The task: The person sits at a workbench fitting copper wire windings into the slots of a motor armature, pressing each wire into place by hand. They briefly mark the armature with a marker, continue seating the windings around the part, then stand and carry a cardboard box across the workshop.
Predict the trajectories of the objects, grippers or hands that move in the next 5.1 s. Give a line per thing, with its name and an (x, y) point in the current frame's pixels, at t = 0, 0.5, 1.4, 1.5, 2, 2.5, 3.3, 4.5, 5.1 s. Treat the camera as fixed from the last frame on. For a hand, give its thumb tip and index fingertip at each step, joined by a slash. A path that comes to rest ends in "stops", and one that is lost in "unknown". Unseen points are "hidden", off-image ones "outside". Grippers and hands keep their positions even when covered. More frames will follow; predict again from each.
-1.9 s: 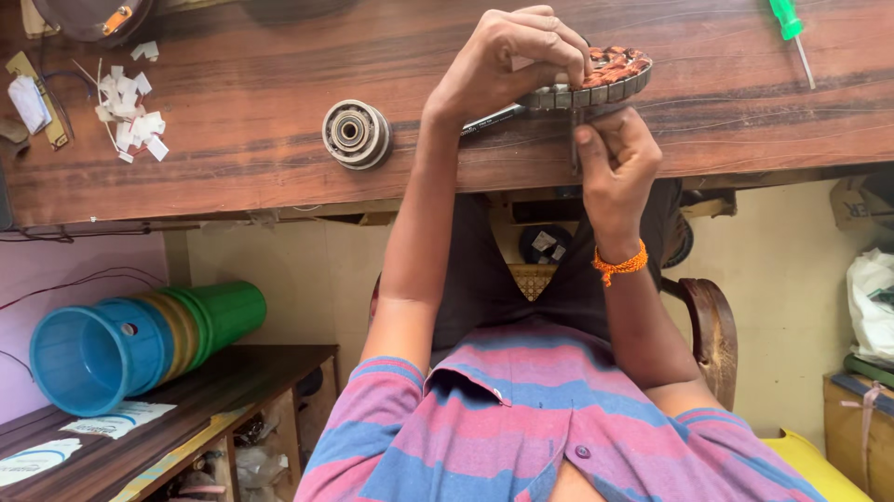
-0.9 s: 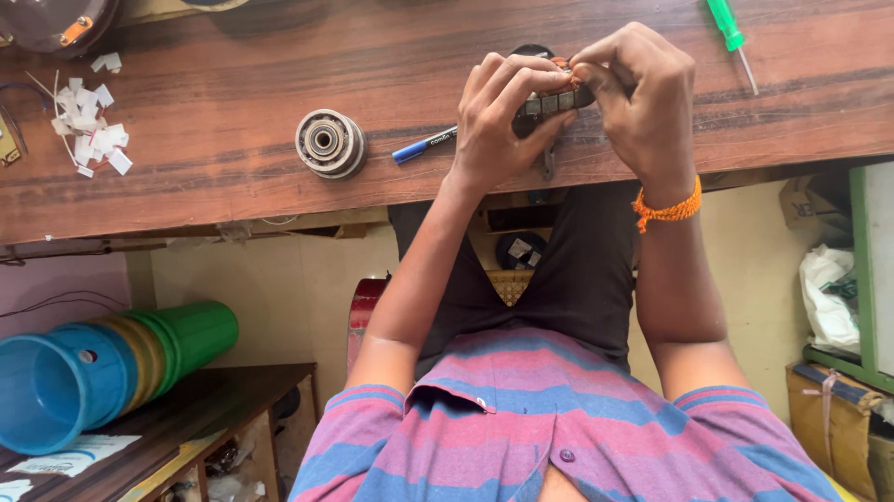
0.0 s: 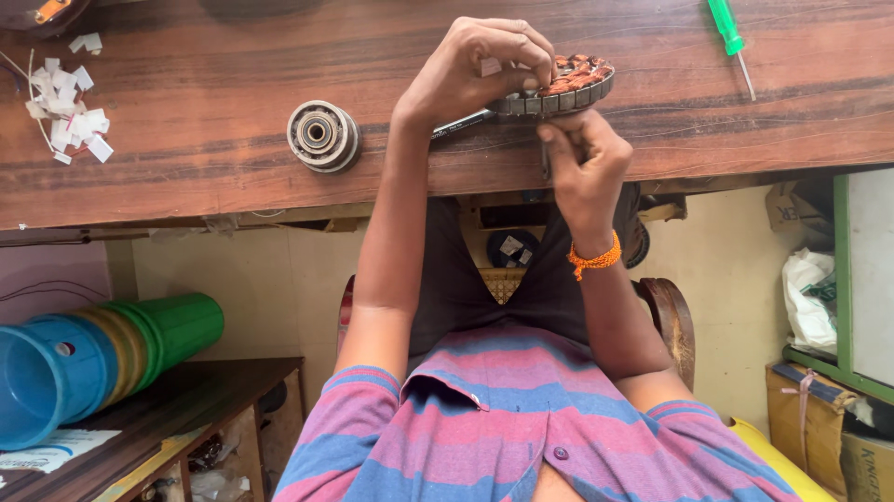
copper-wound motor armature: (559, 86) (572, 89) (584, 75) (576, 71) (572, 72) (568, 82) (580, 77) (574, 80) (591, 63)
left hand: (544, 84)/(556, 69) (586, 115)/(577, 76) (576, 67)/(579, 63) (553, 78)/(563, 69) (571, 116)/(559, 68) (576, 105)/(542, 84) (583, 55)/(588, 49) (584, 109)/(579, 69) (607, 63)/(587, 32)
right hand: (548, 123)/(552, 129) (603, 129)/(613, 127) (601, 33)/(624, 42) (580, 75)/(598, 86) (575, 108)/(583, 122) (608, 101)/(612, 99) (596, 13)/(617, 21) (629, 96)/(635, 95) (599, 17)/(623, 15)

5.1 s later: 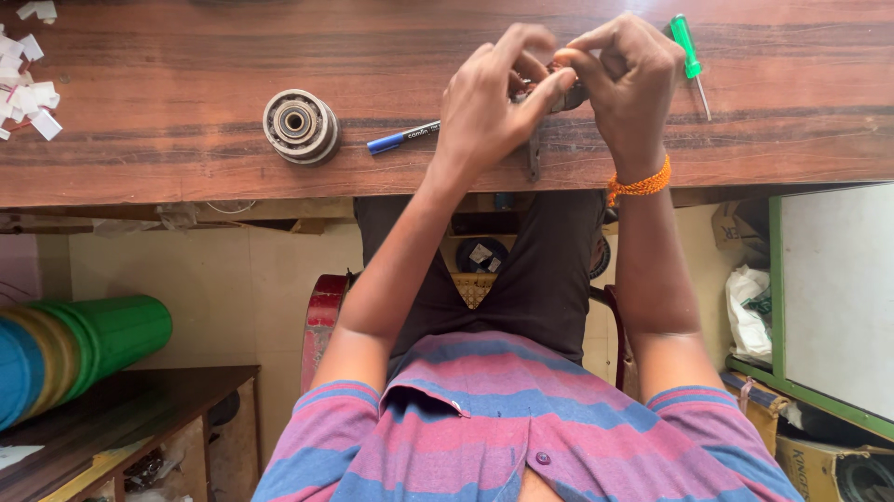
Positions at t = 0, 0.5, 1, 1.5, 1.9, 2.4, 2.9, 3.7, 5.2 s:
copper-wound motor armature: (553, 86) (542, 92) (554, 95) (544, 101) (539, 108) (564, 94) (554, 101) (545, 121) (534, 114)
left hand: (567, 87)/(548, 58) (530, 91)/(536, 80) (556, 133)/(561, 80) (550, 127)/(551, 94) (546, 136)/(550, 100) (580, 75)/(582, 46) (543, 99)/(544, 96) (552, 154)/(552, 113) (520, 112)/(527, 102)
right hand: (559, 45)/(580, 45) (553, 118)/(563, 130) (568, 114)/(573, 126) (581, 107)/(590, 108) (561, 75)/(568, 72) (575, 39)/(596, 47) (545, 134)/(554, 142) (578, 144)/(587, 145) (524, 153)/(529, 155)

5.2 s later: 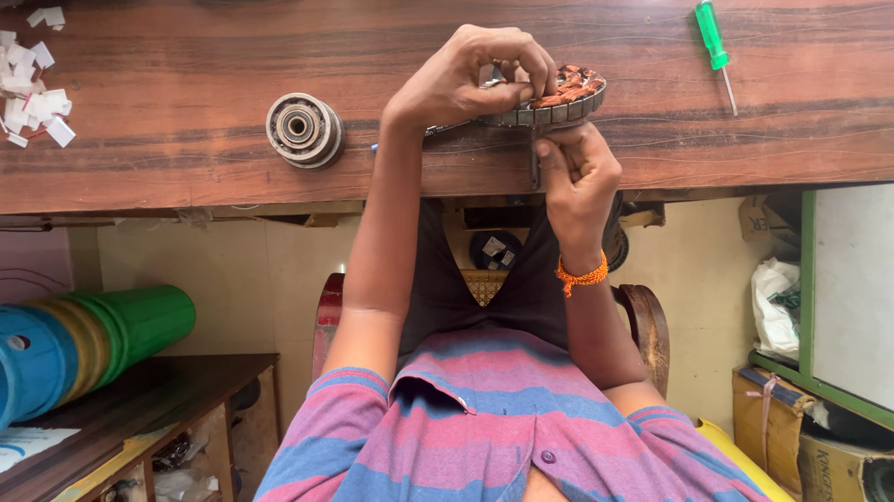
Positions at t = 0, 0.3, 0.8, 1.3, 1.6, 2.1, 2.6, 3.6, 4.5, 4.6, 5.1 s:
copper-wound motor armature: (550, 98) (553, 101) (548, 101) (569, 86) (553, 91) (555, 98) (551, 95) (559, 87) stops
left hand: (535, 96)/(543, 85) (564, 138)/(566, 84) (572, 122)/(568, 86) (579, 67)/(580, 66) (531, 97)/(536, 86) (558, 144)/(546, 86) (564, 128)/(525, 98) (580, 86)/(544, 76) (563, 134)/(548, 89) (559, 126)/(538, 93) (566, 123)/(535, 93)
right hand: (541, 139)/(545, 141) (569, 137)/(574, 146) (580, 77)/(584, 80) (580, 42)/(608, 51) (544, 124)/(555, 133) (552, 138)/(557, 148) (573, 97)/(582, 98) (573, 51)/(591, 47) (557, 129)/(565, 138) (569, 131)/(576, 134) (592, 98)/(600, 96)

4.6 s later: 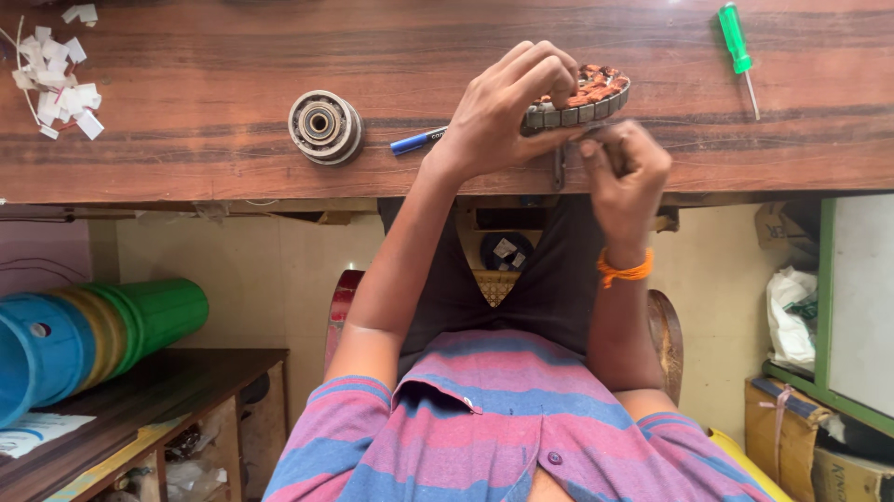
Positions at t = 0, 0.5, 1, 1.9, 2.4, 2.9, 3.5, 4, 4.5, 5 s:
blue and grey marker pen: (429, 137) (429, 137) (429, 137) (429, 137) (429, 137) (429, 137) (429, 137) (432, 134) (520, 264) (767, 362)
blue marker cap: (408, 144) (408, 144) (408, 144) (408, 144) (408, 144) (408, 144) (408, 144) (397, 146) (466, 260) hidden
left hand: (576, 130)/(557, 96) (584, 127)/(554, 96) (589, 126)/(561, 95) (604, 128)/(572, 101) (603, 78)/(585, 43) (555, 104)/(580, 100) (582, 139)/(587, 96) (408, 153)/(397, 133) (463, 274)/(455, 255) (498, 293)/(497, 282)
right hand: (586, 135)/(594, 138) (611, 102)/(619, 101) (622, 124)/(628, 122) (624, 77)/(626, 77) (597, 46)/(625, 40) (581, 139)/(595, 148) (610, 126)/(618, 139) (707, 208)/(696, 214) (464, 274)/(454, 227) (767, 395)/(752, 354)

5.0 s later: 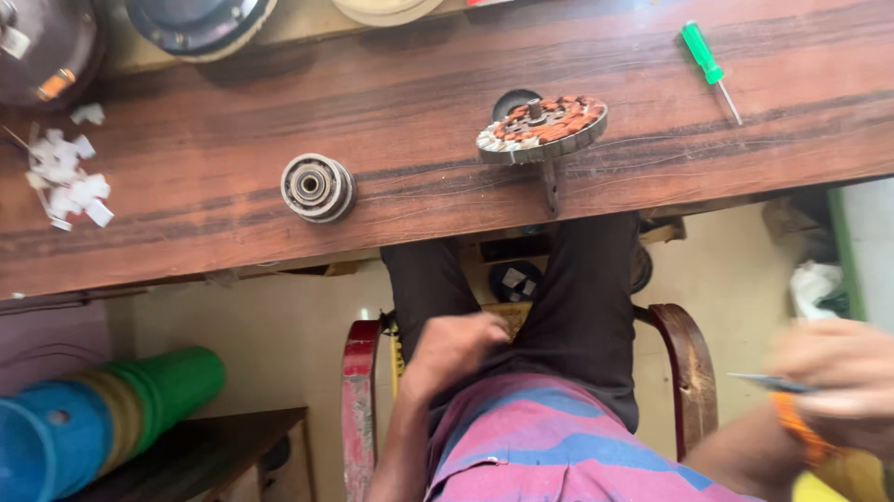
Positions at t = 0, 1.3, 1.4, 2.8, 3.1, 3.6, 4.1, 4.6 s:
blue and grey marker pen: (782, 383) (681, 118) (676, 122) hidden hidden (657, 369) (572, 323) (565, 318)
blue marker cap: hidden (509, 286) (509, 284) (519, 289) (514, 291) (507, 306) (470, 311) (469, 312)
left hand: (510, 334)/(507, 323) (529, 272)/(533, 271) (530, 271)/(533, 269) (542, 284)/(535, 276) (537, 285)/(530, 279) (500, 293)/(513, 285) (482, 297)/(497, 303) (484, 294)/(502, 298)
right hand: (801, 415)/(775, 372) (598, 132)/(609, 120) (594, 132)/(604, 122) (687, 472)/(684, 425) (674, 470)/(675, 422) (646, 385)/(638, 347) (532, 338)/(538, 310) (525, 336)/(535, 310)

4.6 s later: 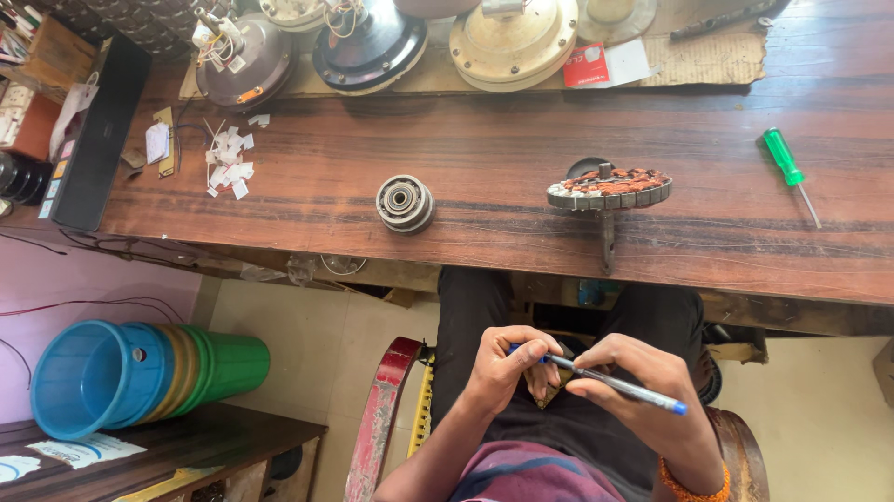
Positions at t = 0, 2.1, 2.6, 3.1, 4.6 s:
copper-wound motor armature: (609, 188) hidden hidden hidden (627, 190)
blue and grey marker pen: (615, 383) hidden hidden hidden (487, 178)
blue marker cap: (520, 349) hidden hidden hidden (471, 154)
right hand: (570, 389)/(586, 367) (580, 212)/(592, 203) (611, 212)/(617, 203) (548, 210)/(568, 195) (644, 245)/(639, 248)

